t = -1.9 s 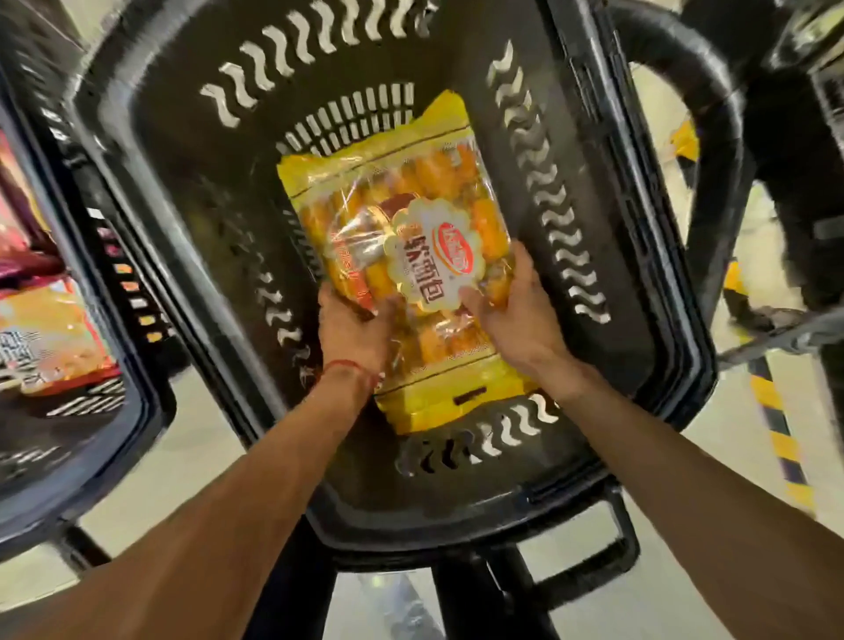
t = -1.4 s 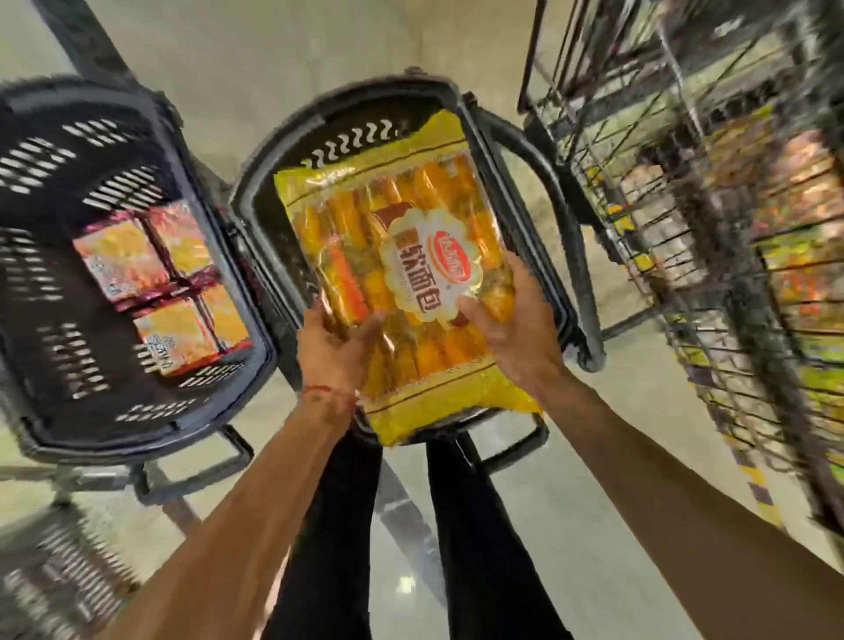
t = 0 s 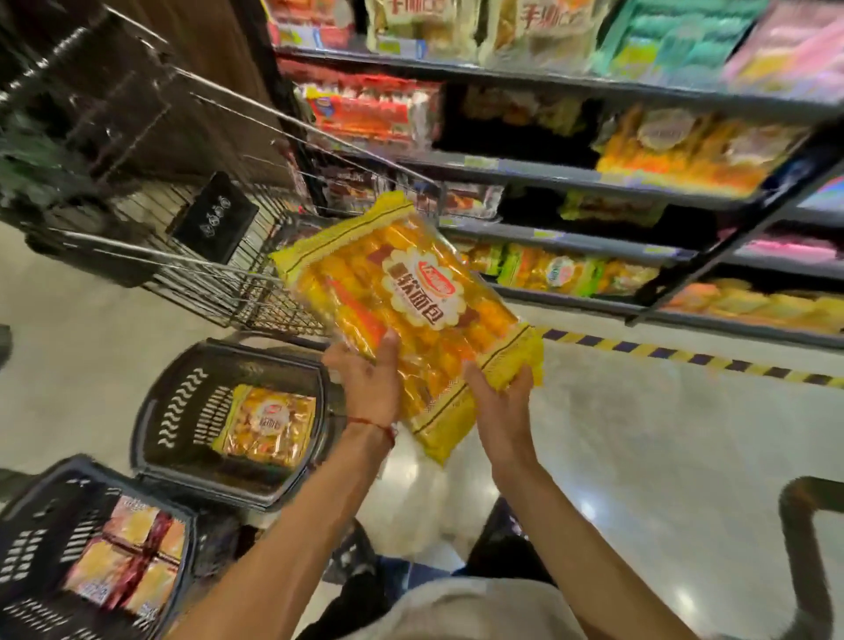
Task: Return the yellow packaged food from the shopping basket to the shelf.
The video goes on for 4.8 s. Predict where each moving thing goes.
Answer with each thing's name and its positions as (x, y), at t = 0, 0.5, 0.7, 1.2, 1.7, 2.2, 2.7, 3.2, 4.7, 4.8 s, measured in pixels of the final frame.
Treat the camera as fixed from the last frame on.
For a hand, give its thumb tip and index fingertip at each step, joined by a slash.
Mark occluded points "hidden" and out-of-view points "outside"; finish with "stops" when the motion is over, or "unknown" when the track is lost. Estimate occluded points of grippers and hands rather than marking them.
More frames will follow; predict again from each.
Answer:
yellow bag of soft bread rolls: (406, 317) (606, 263) (610, 241) (607, 196) (586, 204) (548, 223) (557, 213) (561, 193) (537, 122) (536, 118)
left hand: (392, 331)/(352, 336) (594, 264)/(519, 285) (587, 251)/(545, 270) (550, 155)/(504, 167) (538, 194)/(520, 190) (513, 211)/(500, 202) (522, 185)/(507, 177) (518, 159)/(496, 153) (502, 133)/(472, 106) (495, 131)/(464, 112)
right hand: (461, 355)/(507, 341) (653, 287)/(684, 299) (658, 253)/(702, 262) (670, 201)/(695, 184) (632, 204)/(639, 194) (585, 215)/(587, 211) (611, 195)/(607, 189) (622, 177)/(622, 173) (561, 150)/(605, 113) (561, 148)/(603, 115)

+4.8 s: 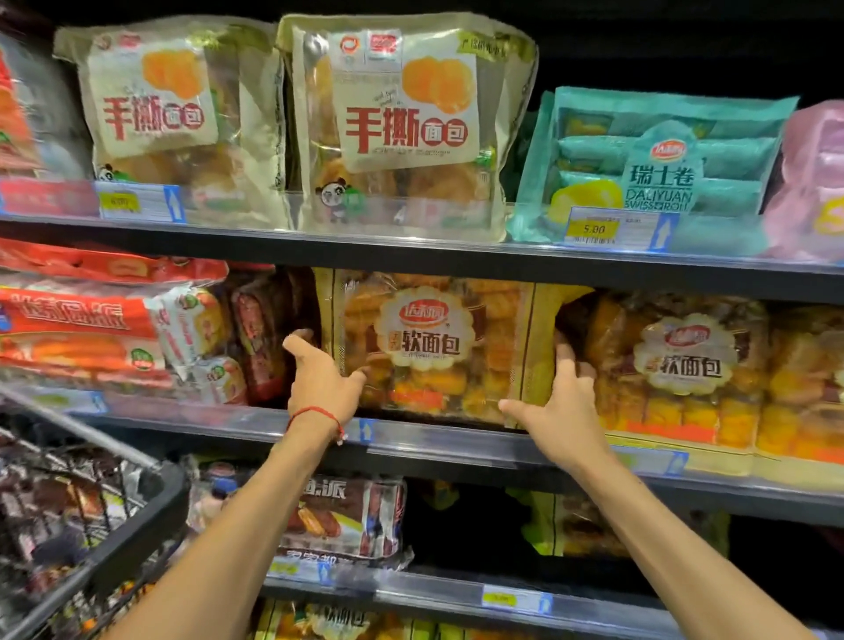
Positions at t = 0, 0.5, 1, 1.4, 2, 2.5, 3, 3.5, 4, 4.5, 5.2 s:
left hand: (368, 369)/(310, 337) (352, 382)/(330, 358) (384, 390)/(357, 361) (427, 557)/(408, 483) (408, 525)/(369, 456) unknown
right hand: (499, 395)/(559, 338) (490, 392)/(539, 357) (502, 403)/(520, 365) (508, 558)/(515, 480) (506, 523)/(510, 448) unknown

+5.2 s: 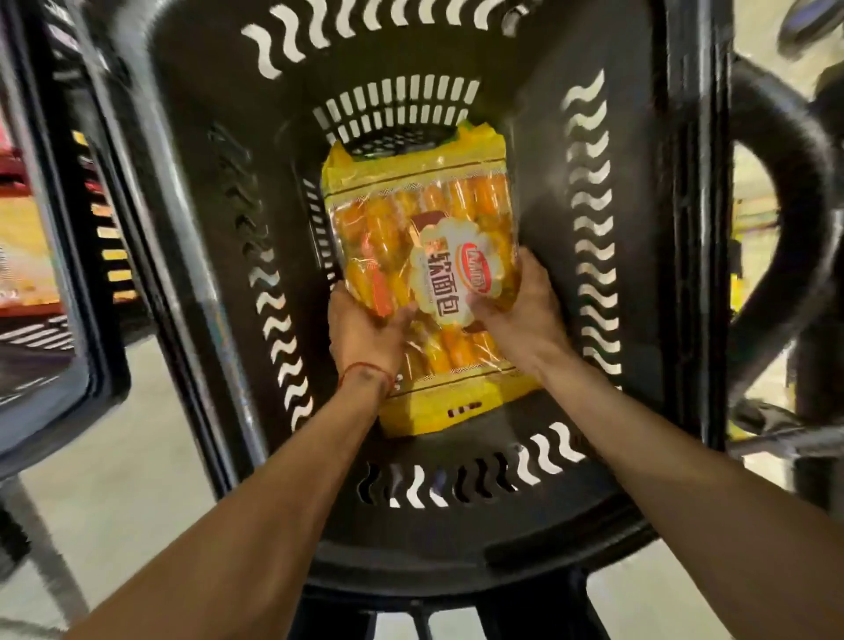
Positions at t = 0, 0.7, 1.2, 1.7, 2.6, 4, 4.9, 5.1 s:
yellow bag of soft bread rolls: (429, 280) hidden hidden hidden hidden outside outside hidden

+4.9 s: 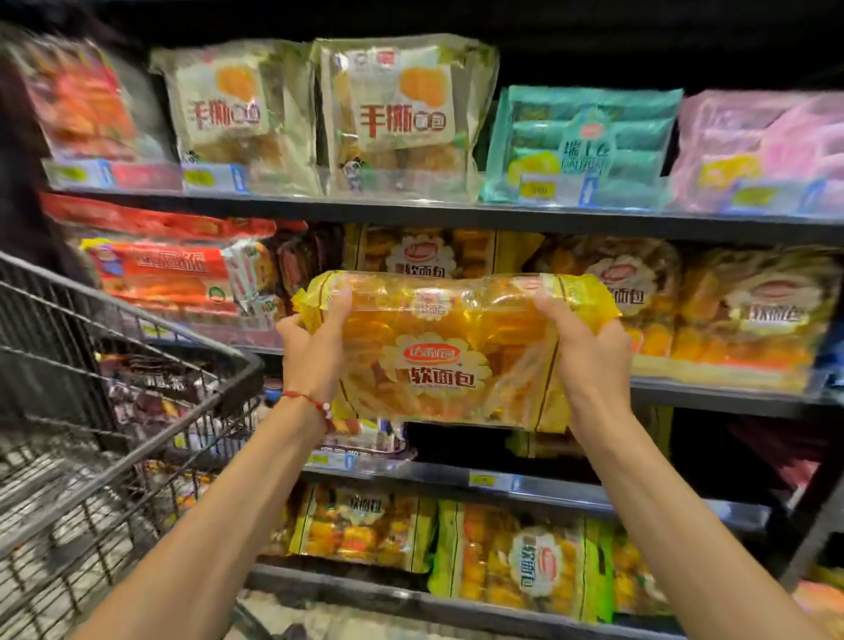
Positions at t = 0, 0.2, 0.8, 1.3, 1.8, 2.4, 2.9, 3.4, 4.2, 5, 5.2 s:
yellow bag of soft bread rolls: (448, 350) (443, 311) (418, 288) (420, 295) (428, 291) (432, 295) (421, 297) stops
left hand: (346, 280)/(312, 308) (334, 251)/(290, 270) (332, 253)/(304, 268) (364, 273)/(332, 255) (377, 288)/(336, 281) (382, 295)/(328, 276) (421, 386)/(411, 344) (422, 441)/(407, 394) unknown
right hand: (539, 286)/(546, 306) (532, 270)/(544, 280) (484, 267)/(498, 268) (471, 278)/(501, 262) (472, 310)/(511, 310) (480, 307)/(530, 290) (479, 396)/(494, 352) (472, 447)/(486, 402) unknown

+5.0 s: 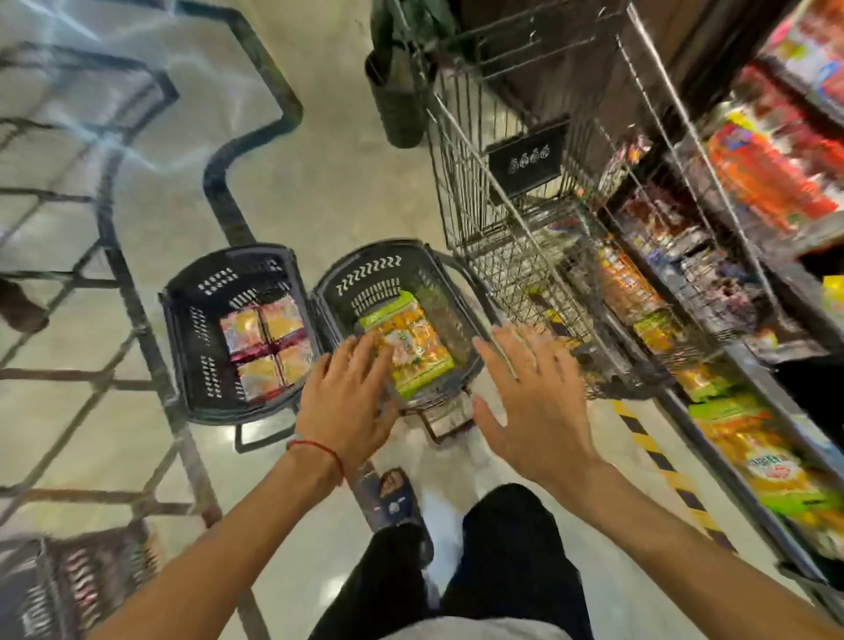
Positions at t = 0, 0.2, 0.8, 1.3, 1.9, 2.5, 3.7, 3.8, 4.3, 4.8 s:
green-edged bag of bread rolls: (405, 343) (405, 343) (405, 343) (397, 333) (399, 340) (398, 324) (494, 379) (523, 405) outside outside
left hand: (401, 399)/(384, 348) (385, 357)/(371, 312) (394, 328)/(381, 308) (399, 343)/(375, 336) (395, 346)/(385, 347) (388, 331)/(378, 331) (476, 381)/(456, 357) (495, 398)/(483, 366) outside/(797, 484) outside
right hand: (478, 390)/(488, 339) (447, 343)/(452, 297) (420, 326)/(421, 301) (418, 344)/(430, 325) (416, 343)/(421, 338) (416, 321)/(425, 325) (522, 395)/(550, 362) (554, 417)/(585, 387) outside outside

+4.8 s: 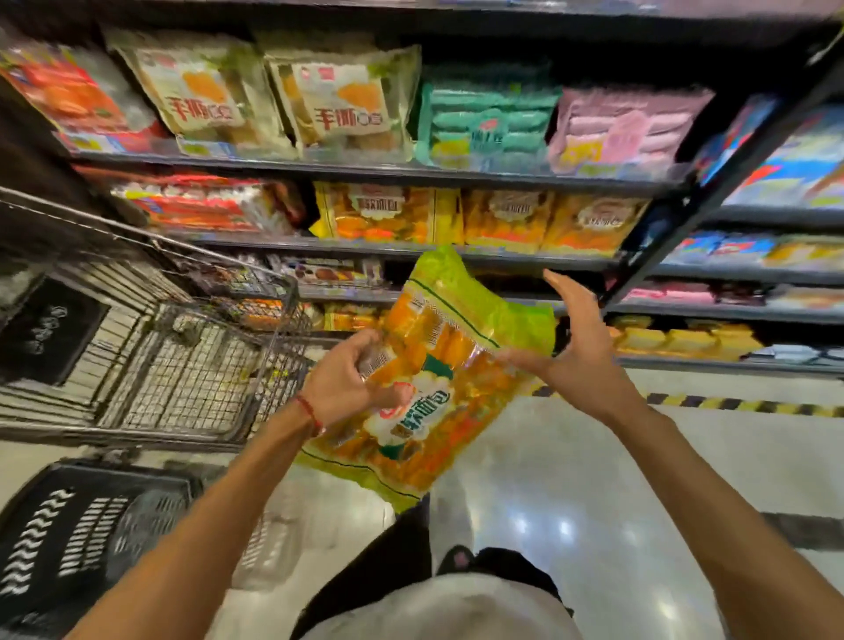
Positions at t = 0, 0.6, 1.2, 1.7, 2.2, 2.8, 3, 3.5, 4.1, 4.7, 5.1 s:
green-edged bag of bread rolls: (425, 380) (477, 326) (600, 301) (585, 338) (524, 340) (513, 329) (516, 327) (517, 304) (504, 291) (501, 278) (500, 275)
left hand: (423, 393)/(402, 348) (444, 325)/(452, 276) (521, 296)/(486, 291) (527, 326)/(501, 312) (487, 333)/(470, 319) (481, 324)/(464, 310) (487, 313)/(469, 302) (472, 287)/(442, 277) (471, 282)/(437, 273) (481, 287)/(458, 271) (466, 272)/(457, 281)
right hand: (499, 351)/(541, 273) (513, 306)/(511, 274) (702, 281)/(662, 265) (652, 328)/(647, 314) (562, 335)/(565, 323) (549, 321)/(553, 315) (562, 308)/(555, 306) (557, 302)/(562, 294) (535, 296)/(547, 279) (524, 288)/(548, 271) (532, 272)/(543, 274)

